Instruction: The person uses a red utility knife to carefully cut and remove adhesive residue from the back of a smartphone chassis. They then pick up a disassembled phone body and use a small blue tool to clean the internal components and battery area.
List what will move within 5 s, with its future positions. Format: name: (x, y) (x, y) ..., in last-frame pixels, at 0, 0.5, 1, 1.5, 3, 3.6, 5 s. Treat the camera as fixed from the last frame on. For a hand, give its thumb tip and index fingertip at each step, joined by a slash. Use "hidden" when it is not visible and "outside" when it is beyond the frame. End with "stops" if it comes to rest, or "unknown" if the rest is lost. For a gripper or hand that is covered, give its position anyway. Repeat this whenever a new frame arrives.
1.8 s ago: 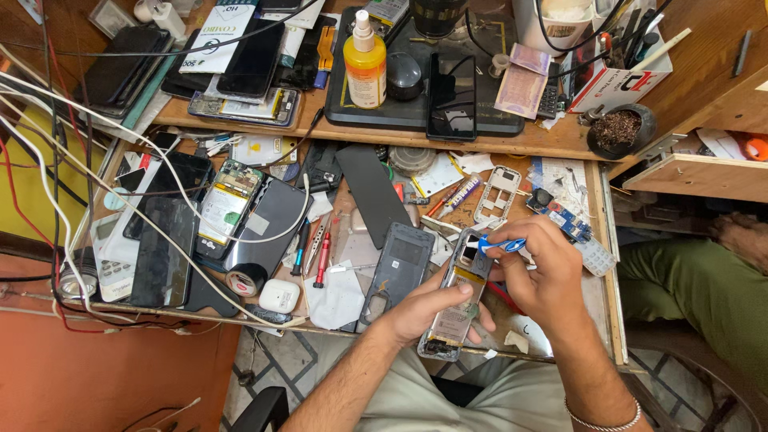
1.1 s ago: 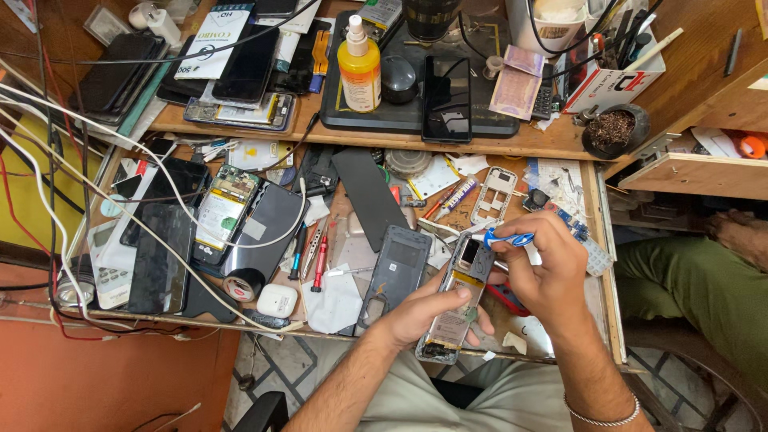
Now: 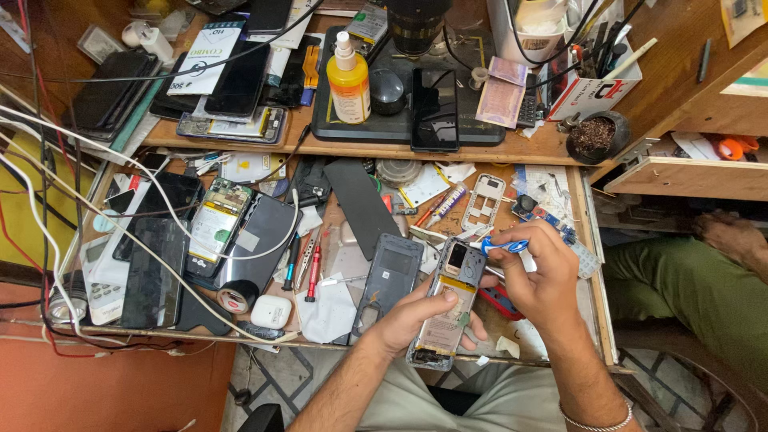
opened smartphone body with exposed battery: (446, 305) (448, 304) (447, 300) (449, 301) (445, 302) (444, 298) (438, 290)
small blue and white glue tube: (505, 246) (513, 248) (523, 249) (537, 253) (533, 271) (528, 282) (510, 310)
left hand: (453, 294)/(479, 269) (452, 293)/(480, 269) (451, 287)/(484, 266) (444, 281)/(481, 262) (441, 279)/(471, 266) (438, 276)/(464, 273) (431, 268)/(463, 256)
right hand: (502, 248)/(505, 240) (509, 249)/(512, 241) (516, 248)/(521, 242) (524, 250)/(534, 246) (520, 269)/(528, 266) (515, 281)/(521, 276) (498, 311)/(503, 303)

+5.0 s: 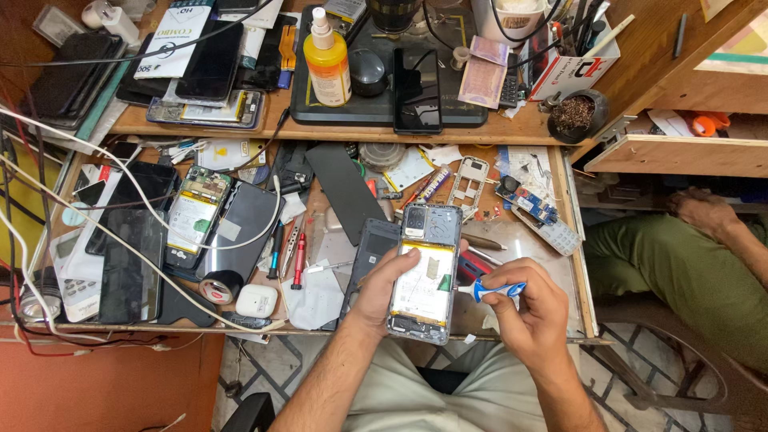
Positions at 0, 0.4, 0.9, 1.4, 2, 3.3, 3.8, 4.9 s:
opened smartphone body with exposed battery: (425, 274) (423, 265) (419, 258) (416, 251) (413, 249) (399, 245) stops
small blue and white glue tube: (497, 290) (496, 290) (492, 289) (491, 287) (490, 295) (488, 287) (482, 293) (471, 297)
left hand: (417, 252)/(450, 239) (415, 247)/(445, 231) (409, 241)/(441, 229) (403, 234)/(435, 220) (399, 233)/(427, 218) (384, 233)/(400, 206) (384, 233)/(399, 206) (382, 234)/(393, 208)
right hand: (485, 292)/(490, 283) (482, 293)/(487, 283) (482, 291)/(485, 281) (481, 289)/(484, 280) (480, 297)/(485, 289) (480, 285)/(484, 278) (472, 291)/(478, 282) (462, 298)/(466, 289)

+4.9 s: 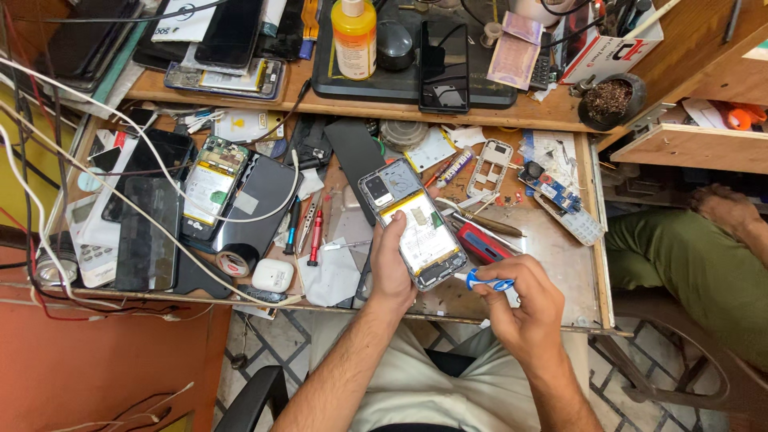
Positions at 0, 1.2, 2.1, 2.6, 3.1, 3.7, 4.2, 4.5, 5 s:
opened smartphone body with exposed battery: (413, 224) (409, 225) (413, 227) (422, 231) (428, 234) (431, 238) (433, 239) stops
small blue and white glue tube: (490, 282) (454, 295) (442, 284) (443, 277) (444, 268) (448, 257) (451, 247) (453, 241) (456, 230)
left hand: (399, 213)/(411, 187) (393, 212)/(414, 188) (352, 227)/(415, 194) (364, 230)/(422, 196) (368, 233)/(428, 198) (376, 237)/(436, 201) (380, 240)/(438, 202) stops
right hand: (480, 282)/(486, 274) (457, 297)/(453, 286) (449, 285)/(443, 277) (450, 279)/(444, 269) (445, 268)/(444, 258) (449, 253)/(447, 248) (448, 243)/(452, 237) (448, 236)/(453, 232) (445, 227)/(454, 222)

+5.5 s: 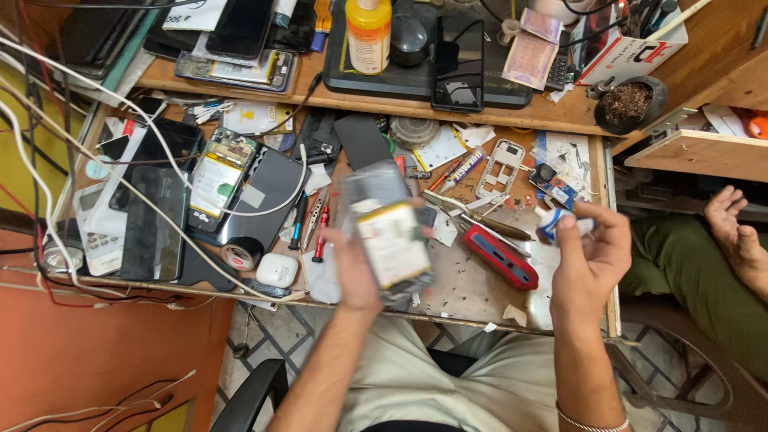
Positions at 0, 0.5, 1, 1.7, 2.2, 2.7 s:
opened smartphone body with exposed battery: (388, 232) (309, 221) (299, 223) (311, 225) (394, 209) (395, 218)
small blue and white glue tube: (559, 224) (475, 240) (476, 264) stops
gray phone back cover: (386, 253) (386, 253) (394, 256) (579, 142) (498, 185) (454, 206)
left hand: (317, 230)/(396, 190) (237, 228)/(312, 180) (227, 232)/(302, 182) (243, 226)/(313, 183) (338, 189)/(415, 171) (343, 201)/(404, 172)
right hand: (566, 214)/(580, 208) (458, 268)/(461, 253) (433, 234)/(410, 222) (608, 174)/(592, 140) (512, 209)/(516, 176) (463, 245)/(471, 192)

